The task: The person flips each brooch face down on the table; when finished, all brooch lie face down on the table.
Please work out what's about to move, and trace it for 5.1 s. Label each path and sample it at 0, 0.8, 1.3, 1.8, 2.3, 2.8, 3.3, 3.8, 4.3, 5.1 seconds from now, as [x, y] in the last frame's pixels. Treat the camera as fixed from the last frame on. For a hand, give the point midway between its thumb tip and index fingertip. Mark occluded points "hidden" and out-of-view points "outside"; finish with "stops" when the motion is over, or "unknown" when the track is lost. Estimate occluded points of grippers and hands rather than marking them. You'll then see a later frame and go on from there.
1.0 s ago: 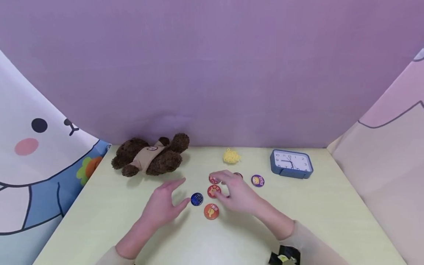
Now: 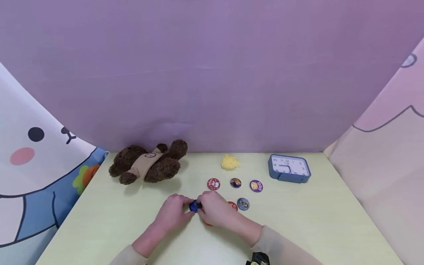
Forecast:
red and white round brooch: [213, 184] [213, 184] [213, 184] [213, 184] [213, 185] [212, 177] [213, 175] [209, 178] [204, 184] [205, 185]
left hand: [192, 208] [189, 202] [194, 196] [208, 183] [210, 186] [210, 177] [210, 177] [207, 179] [202, 186] [207, 195]
right hand: [198, 210] [199, 199] [222, 184] [217, 186] [215, 188] [213, 181] [216, 175] [211, 179] [207, 184] [215, 192]

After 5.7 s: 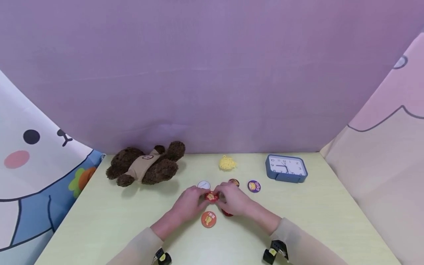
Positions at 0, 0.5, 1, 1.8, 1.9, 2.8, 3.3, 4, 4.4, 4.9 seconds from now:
red brooch with yellow star: [211, 197] [211, 188] [214, 192] [210, 196] stops
left hand: [209, 197] [208, 188] [211, 193] [208, 198] [208, 198] [206, 200] [207, 207] [204, 223] [206, 223] [205, 209]
right hand: [213, 199] [215, 189] [216, 190] [211, 198] [211, 198] [211, 199] [215, 204] [211, 221] [211, 221] [212, 213]

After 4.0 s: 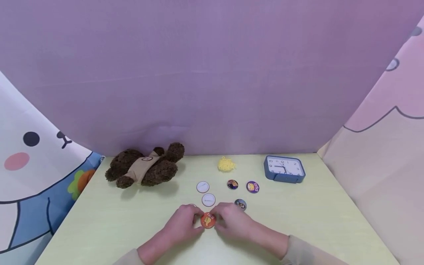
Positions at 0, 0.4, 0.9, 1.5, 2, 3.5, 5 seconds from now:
orange round brooch: [208, 220] [207, 220] [209, 212] [209, 208] [208, 212] hidden [206, 220]
dark red brooch with yellow star: [227, 209] [227, 209] [227, 209] [227, 209] [227, 209] [227, 209] [225, 198]
left hand: [203, 223] [206, 223] [205, 209] [207, 211] [206, 215] [220, 212] [225, 200]
right hand: [211, 221] [210, 221] [211, 213] [212, 205] [209, 213] [228, 210] [227, 194]

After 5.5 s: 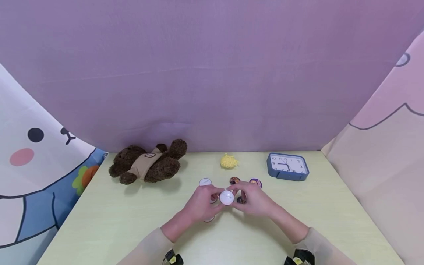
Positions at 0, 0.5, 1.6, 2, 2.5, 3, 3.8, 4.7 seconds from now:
dark red brooch with yellow star: [227, 197] [226, 203] hidden hidden hidden [226, 208] stops
left hand: [226, 199] [224, 206] [235, 202] [239, 206] [239, 205] [240, 191] [240, 202] [239, 199]
right hand: [227, 199] [225, 205] [246, 203] [245, 206] [244, 205] [247, 195] [244, 201] [248, 195]

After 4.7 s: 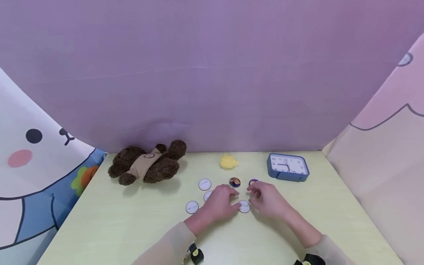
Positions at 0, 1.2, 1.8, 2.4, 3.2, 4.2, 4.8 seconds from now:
black and orange round brooch: [235, 183] [235, 179] [232, 183] [227, 190] [229, 190] hidden hidden
left hand: [238, 200] [232, 179] [229, 184] [225, 192] [234, 187] [251, 185] [244, 180]
right hand: [248, 196] [238, 180] [233, 183] [228, 191] [246, 182] [257, 188] [250, 179]

